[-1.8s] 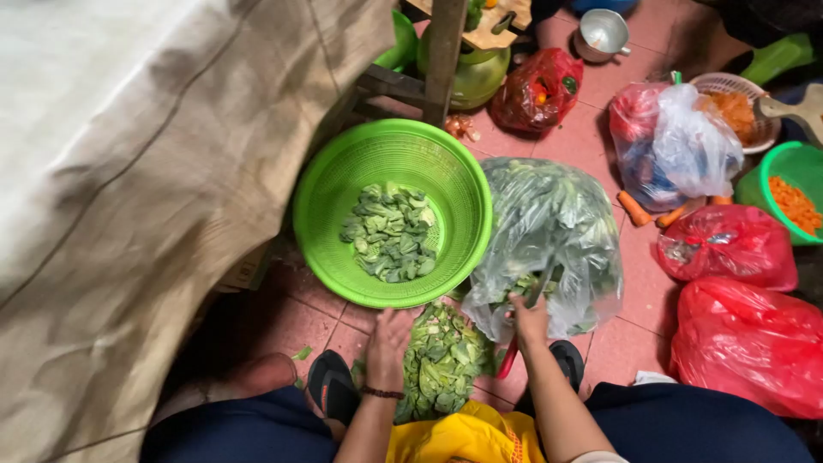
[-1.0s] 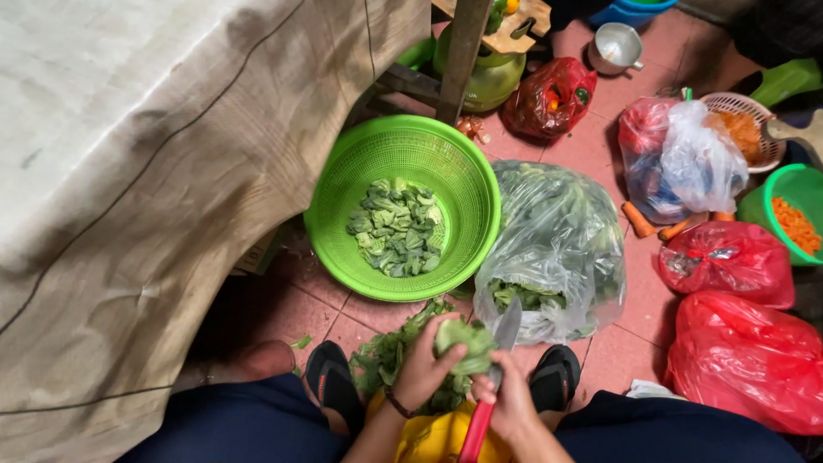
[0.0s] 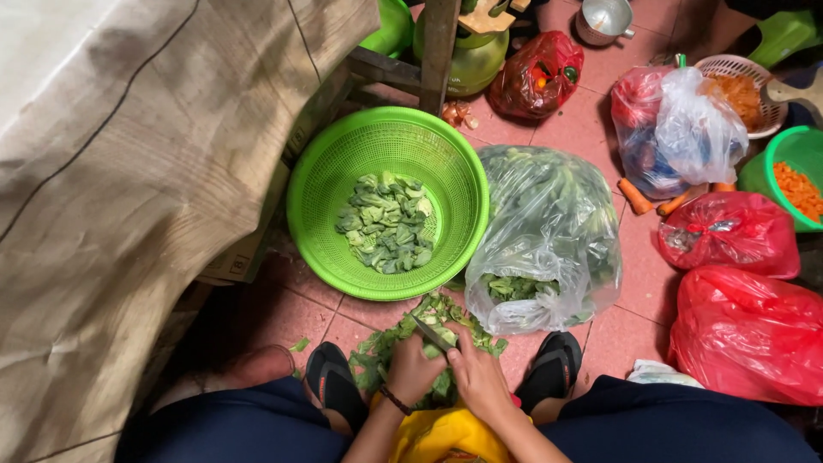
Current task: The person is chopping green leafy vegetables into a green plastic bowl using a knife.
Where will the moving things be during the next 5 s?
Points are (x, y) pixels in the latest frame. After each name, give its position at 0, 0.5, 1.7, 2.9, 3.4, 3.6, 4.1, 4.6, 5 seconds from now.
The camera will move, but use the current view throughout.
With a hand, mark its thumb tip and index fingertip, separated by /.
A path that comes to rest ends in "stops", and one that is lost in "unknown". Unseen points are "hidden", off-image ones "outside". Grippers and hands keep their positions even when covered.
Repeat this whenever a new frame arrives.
red-handled knife: (437, 340) (438, 338) (474, 336) (524, 298) (569, 307) (558, 305) (529, 314) (527, 323) (523, 368)
leafy green vegetable head: (435, 345) (434, 350) (442, 346) (393, 250) hidden hidden hidden hidden hidden
leafy green vegetable head: hidden hidden hidden hidden hidden hidden hidden (534, 298) (497, 334)
left hand: (451, 350)/(438, 331) (447, 353)/(437, 339) (419, 320)/(445, 310) (347, 289)/(366, 278) unknown
right hand: (451, 349)/(449, 321) (449, 346)/(453, 333) (449, 344)/(461, 329) (513, 292)/(512, 287) (564, 279)/(576, 272) (554, 284)/(570, 279) (509, 301)/(527, 289) (506, 316)/(520, 301) (520, 329)/(520, 342)

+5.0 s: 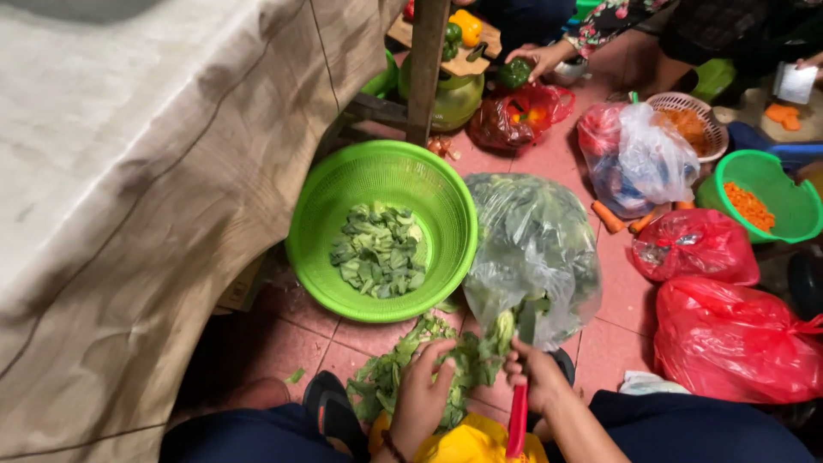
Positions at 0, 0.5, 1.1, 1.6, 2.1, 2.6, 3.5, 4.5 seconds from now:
red-handled knife: (522, 373) (465, 337) (455, 346) (476, 338) (491, 345) (494, 340) (536, 318) (538, 331)
leafy green vegetable head: (495, 342) (446, 353) (453, 352) (454, 357) (458, 344) (461, 346) hidden hidden
left hand: (452, 360)/(451, 339) (452, 362)/(442, 340) (454, 363)/(448, 347) (464, 361)/(453, 354) (452, 347)/(458, 328) (458, 348)/(463, 339) (421, 330)/(400, 310) (419, 331)/(418, 320)
right hand: (517, 336)/(517, 348) (478, 339)/(463, 323) (465, 350)/(459, 335) (470, 339)/(473, 343) (468, 343)/(469, 333) (470, 344)/(469, 339) (529, 298)/(526, 293) (533, 289)/(548, 291)

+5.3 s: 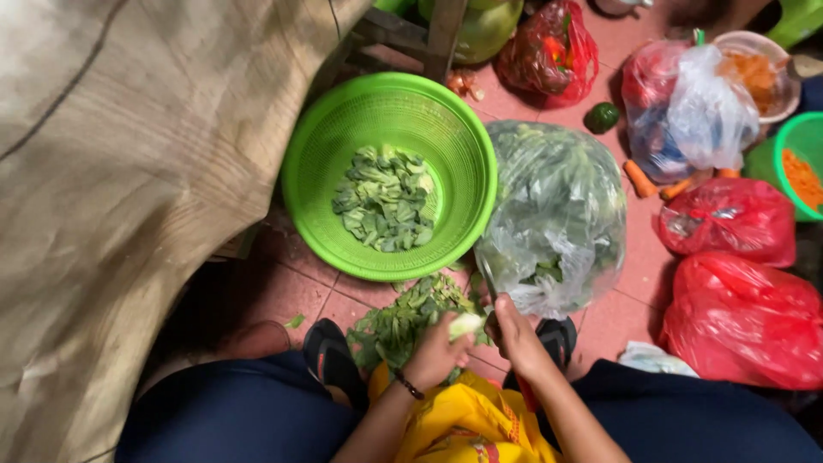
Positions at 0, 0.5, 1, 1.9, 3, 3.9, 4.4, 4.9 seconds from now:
red-handled knife: (499, 315) (446, 319) (452, 316) (478, 326) (491, 328) (483, 313) (490, 323) (492, 323)
leafy green vegetable head: (464, 327) (444, 323) (450, 342) (449, 324) (463, 319) (452, 326) stops
left hand: (470, 337)/(469, 322) (446, 331)/(443, 322) (460, 348)/(452, 337) (435, 318)/(448, 307) (433, 324)/(431, 299) (435, 318)/(445, 313) (442, 320)/(457, 317) (440, 324)/(454, 316)
right hand: (494, 307)/(482, 315) (458, 330)/(452, 308) (460, 322)/(458, 330) (456, 323)/(458, 310) (466, 318)/(468, 316) (460, 327)/(464, 317) stops

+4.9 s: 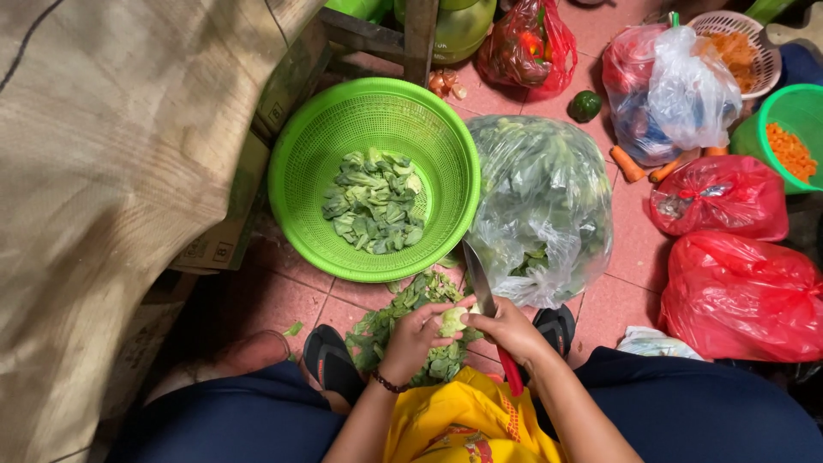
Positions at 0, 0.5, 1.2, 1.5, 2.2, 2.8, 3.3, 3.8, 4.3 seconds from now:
red-handled knife: (490, 314) (476, 312) (521, 313) (520, 310) (470, 335) (434, 333) (442, 327) (479, 308) (475, 319)
leafy green vegetable head: hidden hidden hidden hidden (446, 340) (428, 330) (426, 336) (420, 332) (437, 326)
left hand: (439, 318)/(453, 309) (426, 323)/(431, 313) (380, 295)/(378, 279) (383, 295)/(383, 283) (451, 327)/(443, 298) (431, 341)/(420, 346) (436, 348)/(434, 356) (403, 298)/(441, 318) (429, 312)/(438, 293)
right hand: (464, 318)/(461, 309) (458, 323)/(450, 305) (518, 272)/(529, 263) (510, 269)/(520, 269) (463, 333)/(456, 311) (441, 337)/(433, 308) (438, 331)/(446, 327) (466, 308)/(474, 298) (448, 321)/(449, 313)

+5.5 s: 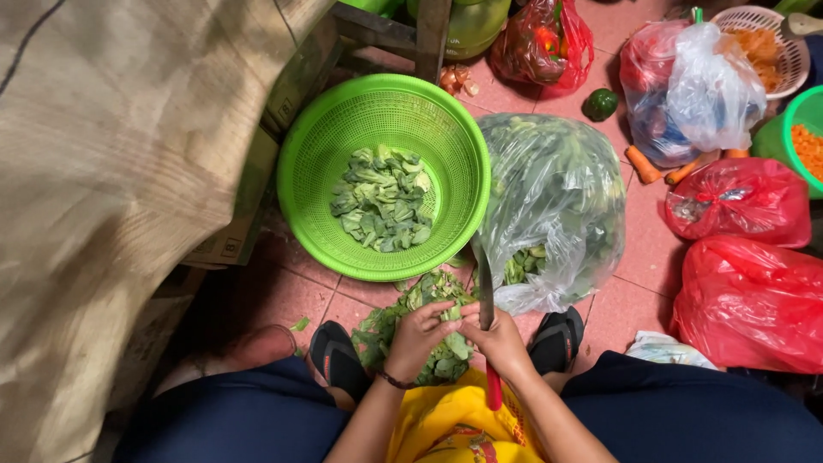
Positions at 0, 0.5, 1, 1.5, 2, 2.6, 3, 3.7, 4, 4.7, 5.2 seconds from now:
red-handled knife: (487, 322) (500, 318) (481, 316) (488, 321) (531, 297) (533, 302) (525, 329) (442, 330) (437, 330) (464, 311) (482, 321)
leafy green vegetable head: hidden hidden hidden hidden hidden hidden (505, 274) (440, 323) (444, 327) (467, 372) (440, 320)
left hand: (452, 323)/(453, 305) (441, 316)/(451, 302) (441, 312)/(440, 301) (435, 308)/(437, 302) (350, 282)/(341, 269) (378, 287)/(384, 276) (411, 295)/(416, 277) (443, 336)/(432, 338) (444, 342)/(433, 347) (476, 381)/(473, 373) (430, 315)/(449, 303)
right hand: (460, 323)/(459, 315) (474, 309)/(472, 308) (456, 320)/(458, 319) (460, 315)/(470, 323) (523, 287)/(526, 285) (524, 283)/(528, 278) (528, 299)/(509, 289) (456, 333)/(446, 309) (449, 335)/(447, 320) (470, 310)/(468, 330) (456, 320)/(462, 316)

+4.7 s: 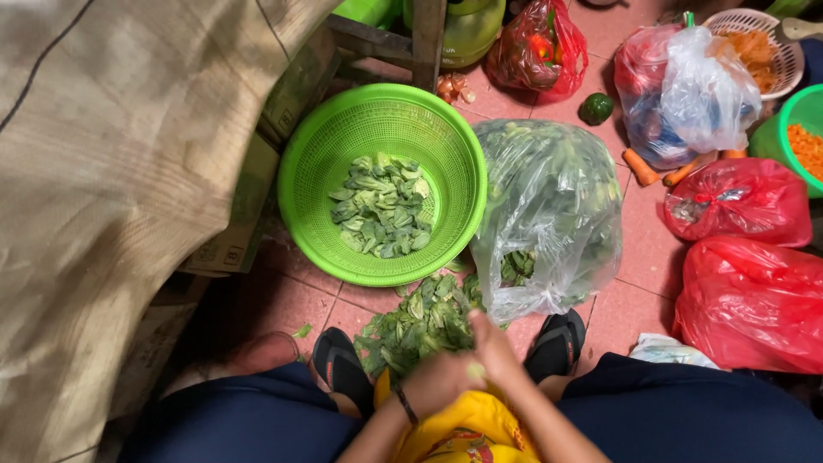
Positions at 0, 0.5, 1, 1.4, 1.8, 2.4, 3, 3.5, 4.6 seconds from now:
red-handled knife: (469, 313) (487, 321) (493, 330) (485, 325) (486, 320) (499, 322) (505, 314) hidden (581, 328)
leafy green vegetable head: (473, 372) (446, 321) (450, 323) (446, 315) (443, 317) (450, 317) (383, 239) hidden hidden
leafy green vegetable head: hidden hidden hidden hidden hidden hidden hidden (555, 262) (536, 293)
left hand: (482, 382)/(480, 374) (436, 316)/(454, 304) (449, 331)/(444, 304) (443, 323)/(444, 298) (439, 326)/(441, 305) (441, 317)/(442, 305) (384, 282)/(358, 265) (380, 291)/(367, 274) (424, 299)/(435, 291)
right hand: (476, 312)/(474, 332) (461, 321)/(467, 317) (465, 323)/(469, 331) (480, 310)/(462, 317) (465, 328)/(468, 316) (467, 320)/(470, 318) (492, 302)/(491, 296) (560, 265)/(581, 269) (567, 275)/(557, 292)

